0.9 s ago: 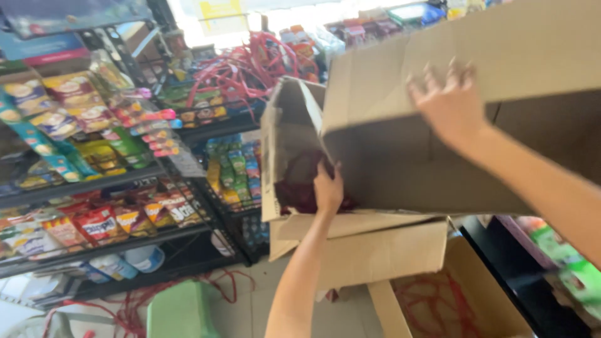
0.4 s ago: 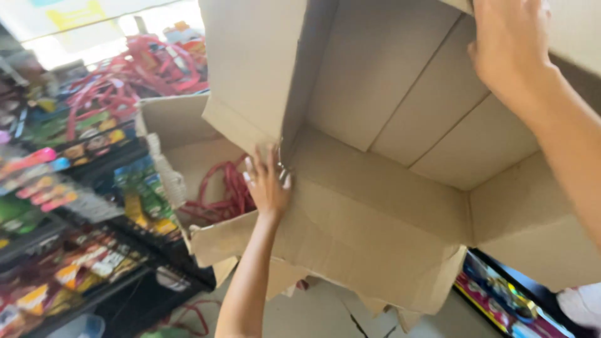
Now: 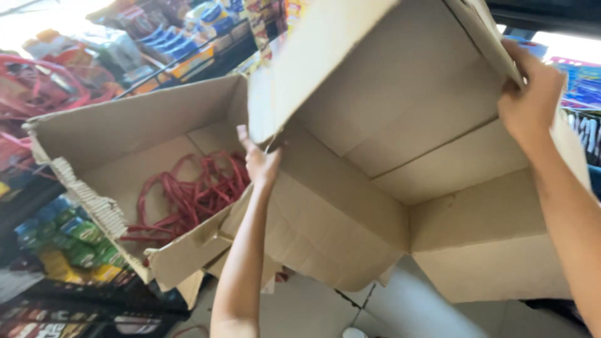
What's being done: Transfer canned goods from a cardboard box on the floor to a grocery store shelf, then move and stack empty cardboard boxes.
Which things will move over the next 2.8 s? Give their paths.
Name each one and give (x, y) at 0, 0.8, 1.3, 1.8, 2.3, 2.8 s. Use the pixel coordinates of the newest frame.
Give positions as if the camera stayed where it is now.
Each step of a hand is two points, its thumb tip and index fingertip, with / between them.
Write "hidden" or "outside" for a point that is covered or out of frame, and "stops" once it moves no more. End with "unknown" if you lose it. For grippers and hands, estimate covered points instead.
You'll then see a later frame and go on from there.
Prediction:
large empty cardboard box: (408, 155) (438, 176) (450, 207) (404, 195) (391, 193) (385, 162)
left hand: (283, 142)/(240, 122) (339, 177)/(337, 153) (354, 239)/(346, 232) (393, 199)/(386, 192) (392, 184)/(390, 182) (367, 151)/(370, 151)
right hand: (515, 83)/(506, 50) (518, 177)/(523, 153) (450, 165)/(425, 138) (354, 154)/(350, 143) (349, 180)/(351, 169) (395, 169)/(373, 142)

